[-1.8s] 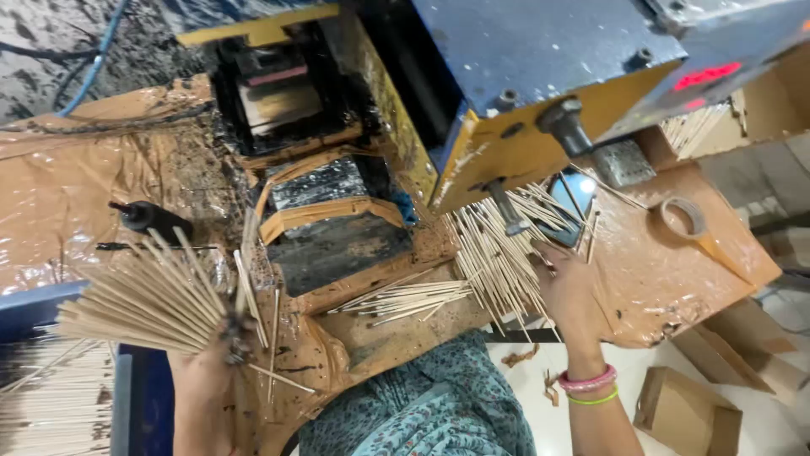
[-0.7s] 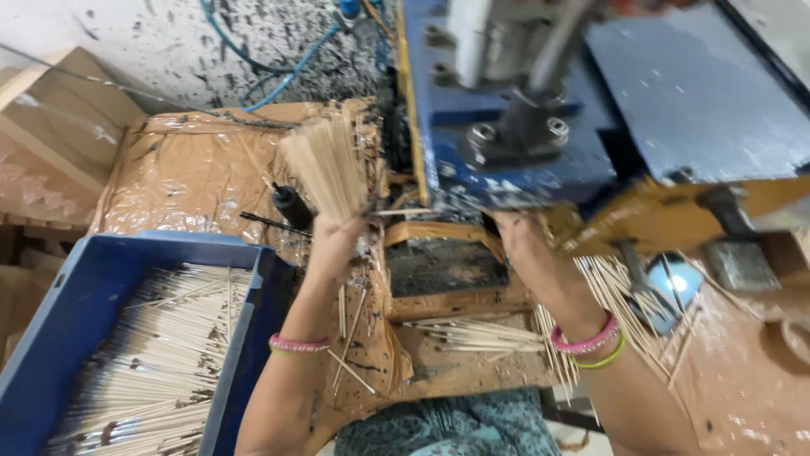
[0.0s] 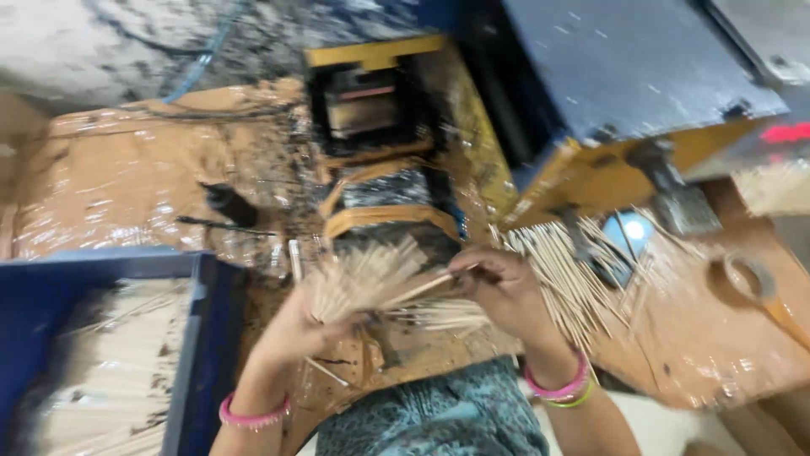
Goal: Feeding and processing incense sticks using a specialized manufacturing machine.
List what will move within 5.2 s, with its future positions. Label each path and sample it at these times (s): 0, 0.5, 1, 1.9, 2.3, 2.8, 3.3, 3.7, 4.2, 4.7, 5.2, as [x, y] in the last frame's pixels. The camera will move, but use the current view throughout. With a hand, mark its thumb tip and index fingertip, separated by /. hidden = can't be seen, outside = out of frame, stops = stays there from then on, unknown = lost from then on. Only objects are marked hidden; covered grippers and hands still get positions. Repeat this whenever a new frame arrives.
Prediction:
bundle of wooden sticks: [358, 281] [278, 169] [271, 275] [273, 161] [270, 163] [276, 298] [253, 165] [267, 160] [226, 281] [243, 188] [278, 150]
thin wooden stick: [415, 291] [384, 205] [426, 258] hidden hidden hidden hidden hidden hidden hidden hidden
thin wooden stick: hidden hidden hidden hidden hidden hidden [371, 201] [352, 202] hidden hidden hidden
thin wooden stick: hidden hidden hidden hidden hidden hidden hidden hidden hidden [363, 224] [352, 198]
left hand: [350, 315]/[352, 289] [321, 213]/[327, 197] [285, 309]/[283, 292] [321, 205]/[325, 194] [318, 203]/[325, 208] [312, 333]/[316, 321] [304, 205]/[311, 201] [315, 201]/[319, 191] [277, 302]/[279, 295] [293, 232]/[295, 224] [324, 196]/[329, 185]
right hand: [469, 284]/[455, 264] [463, 219]/[448, 209] [504, 257]/[487, 244] [448, 208]/[420, 186] [452, 205]/[439, 193] [535, 295]/[530, 286] [440, 206]/[414, 189] [450, 211]/[444, 212] [601, 292]/[600, 274] [438, 222]/[420, 206] [473, 220]/[460, 195]

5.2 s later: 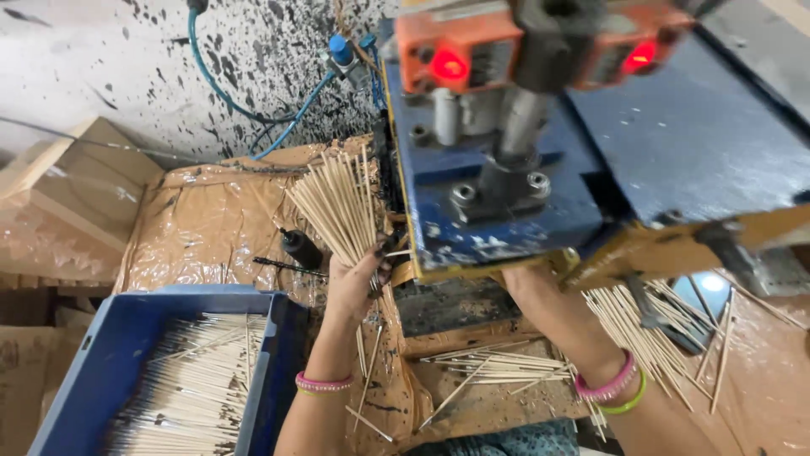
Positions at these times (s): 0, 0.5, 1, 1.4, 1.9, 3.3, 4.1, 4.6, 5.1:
bundle of wooden sticks: [339, 209] [278, 312] [322, 241] [341, 213] [289, 284] [305, 257] [344, 215] [337, 219] [339, 307]
thin wooden stick: hidden hidden [426, 284] [421, 251] hidden hidden hidden hidden hidden
thin wooden stick: hidden hidden hidden hidden hidden hidden [439, 252] [409, 252] hidden
left hand: [379, 250]/[383, 239] [330, 336]/[330, 326] [359, 284]/[363, 281] [377, 258]/[382, 243] [328, 326]/[325, 310] [341, 300]/[337, 277] [381, 257]/[384, 254] [370, 256]/[374, 249] [381, 340]/[383, 328]
right hand: [526, 274]/[511, 249] [667, 341]/[663, 318] [491, 292]/[474, 279] [513, 266]/[503, 262] [622, 312]/[613, 299] [567, 291]/[551, 274] [510, 265]/[480, 246] [503, 263]/[499, 257] [638, 337]/[649, 315]

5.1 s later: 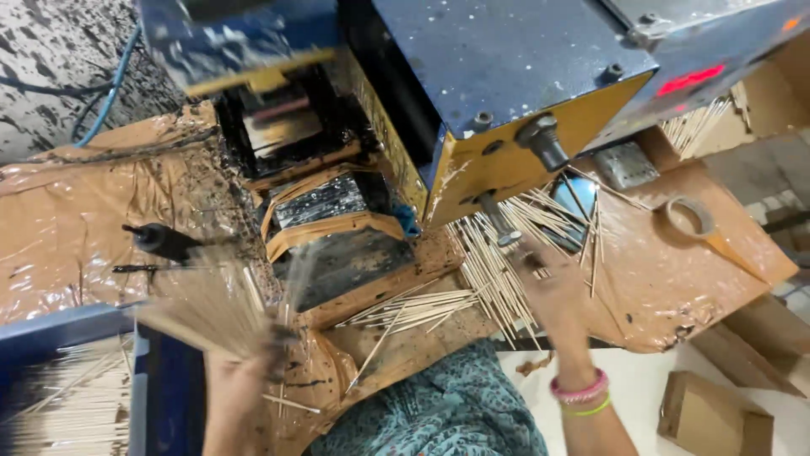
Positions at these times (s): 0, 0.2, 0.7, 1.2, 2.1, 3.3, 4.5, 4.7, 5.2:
bundle of wooden sticks: [213, 310] [320, 290] [163, 206] [184, 245] [164, 204] [305, 275] [184, 227] [159, 192] [176, 195]
thin wooden stick: hidden [395, 294] [291, 219] [356, 223] hidden hidden hidden hidden hidden
thin wooden stick: hidden hidden hidden hidden hidden [381, 281] [312, 227] [292, 216] [298, 220]
left hand: [273, 332]/[275, 318] [325, 336]/[321, 300] [228, 237]/[234, 225] [241, 272]/[234, 256] [228, 241]/[234, 233] [316, 318]/[318, 296] [246, 249]/[246, 237] [222, 223]/[228, 211] [238, 233]/[236, 215]
right hand: [518, 260]/[524, 237] [430, 284]/[417, 273] [367, 213]/[338, 195] [435, 232]/[417, 211] [355, 218]/[330, 201] [413, 277]/[400, 258] [375, 211]/[351, 205] [369, 200]/[337, 195] [372, 216]/[336, 200]

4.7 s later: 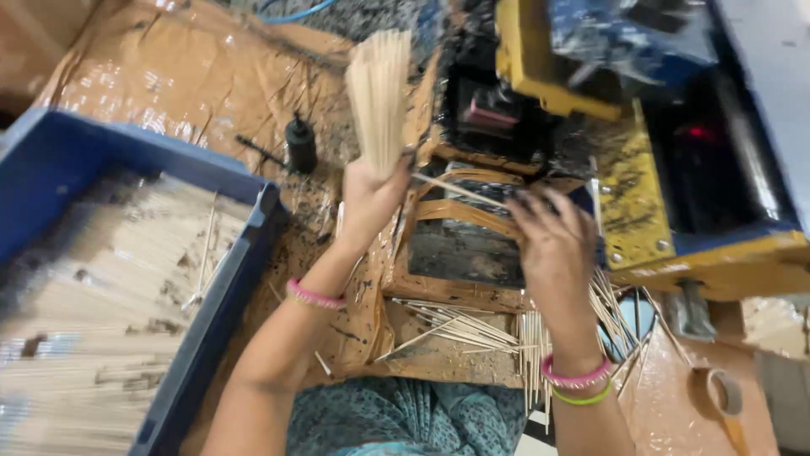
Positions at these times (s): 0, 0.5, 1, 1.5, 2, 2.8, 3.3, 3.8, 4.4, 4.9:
bundle of wooden sticks: [380, 104] [391, 114] [383, 92] [283, 259] [382, 105] [277, 190] [359, 163] [378, 107] [232, 190] [381, 131]
thin wooden stick: [463, 193] [468, 198] [466, 176] hidden hidden hidden hidden hidden hidden hidden
thin wooden stick: hidden hidden hidden hidden hidden hidden [452, 240] [433, 187] hidden hidden
left hand: [406, 160]/[413, 154] [413, 176]/[419, 161] [400, 154]/[397, 149] [297, 304]/[294, 285] [400, 167]/[407, 166] [325, 232]/[326, 233] [374, 220]/[378, 205] [407, 167]/[417, 159] [283, 227]/[283, 219] [403, 187]/[405, 184]
right hand: [536, 222]/[513, 200] [530, 236]/[513, 204] [532, 206]/[518, 194] [521, 270]/[524, 254] [527, 226]/[508, 198] [621, 341]/[625, 329] [515, 258]/[510, 240] [519, 236]/[514, 233] [595, 317]/[600, 300] [526, 259]/[522, 239]

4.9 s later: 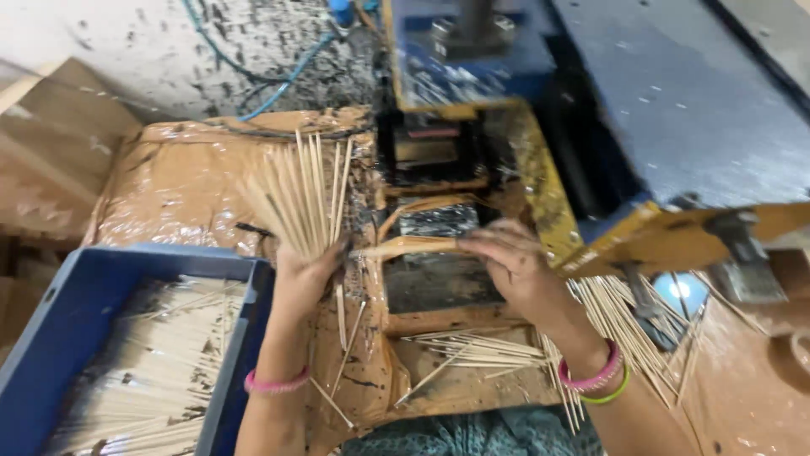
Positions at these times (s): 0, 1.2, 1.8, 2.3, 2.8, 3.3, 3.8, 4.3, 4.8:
bundle of wooden sticks: [299, 203] [339, 320] [277, 181] [283, 206] [398, 317] [294, 176] [296, 198] [385, 314] [300, 180]
thin wooden stick: hidden [418, 305] [373, 225] [441, 234] hidden hidden hidden hidden hidden
thin wooden stick: hidden hidden hidden hidden hidden [391, 216] [417, 226] hidden hidden
left hand: [342, 242]/[343, 237] [364, 333]/[366, 316] [325, 233]/[331, 216] [321, 251]/[320, 236] [390, 342]/[395, 328] [333, 222]/[338, 223] [326, 238]/[332, 243] [364, 349]/[370, 335] [337, 228]/[343, 226]
right hand: [477, 262]/[462, 247] [557, 319]/[550, 313] [466, 232]/[453, 224] [527, 257]/[507, 236] [488, 318]/[486, 308] [456, 223]/[436, 210] [499, 247]/[483, 229] [516, 309]/[510, 306] [464, 226]/[433, 210]

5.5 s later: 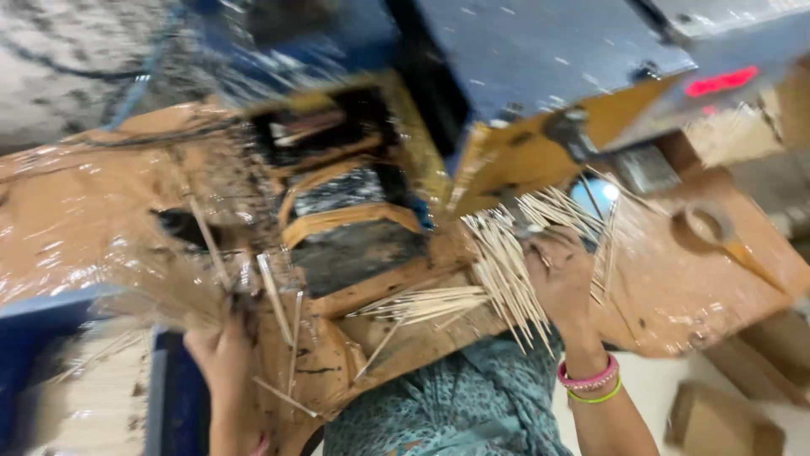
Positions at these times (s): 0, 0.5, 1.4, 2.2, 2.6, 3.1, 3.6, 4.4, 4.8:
bundle of wooden sticks: [171, 289] [360, 263] [233, 204] [202, 224] [227, 182] [218, 288] [276, 259] [270, 244] [230, 335]
thin wooden stick: hidden [414, 284] [407, 217] hidden hidden hidden hidden hidden hidden
thin wooden stick: hidden hidden hidden [326, 231] [326, 209] hidden hidden hidden hidden
thin wooden stick: hidden hidden hidden hidden hidden hidden [367, 258] [374, 211] hidden
left hand: [230, 302]/[234, 302] [352, 312]/[358, 295] [266, 255]/[270, 254] [260, 253]/[267, 247] [283, 213]/[295, 197] [263, 298]/[267, 296] [298, 288]/[300, 279] [300, 269]/[306, 260] [281, 317]/[281, 315]
right hand: [529, 253]/[516, 233] [471, 270]/[458, 259] [491, 235]/[477, 214] [388, 218]/[368, 211] [435, 214]/[438, 229] [564, 260]/[559, 244] [429, 242]/[417, 229] [470, 211]/[460, 196] [515, 256]/[526, 232]

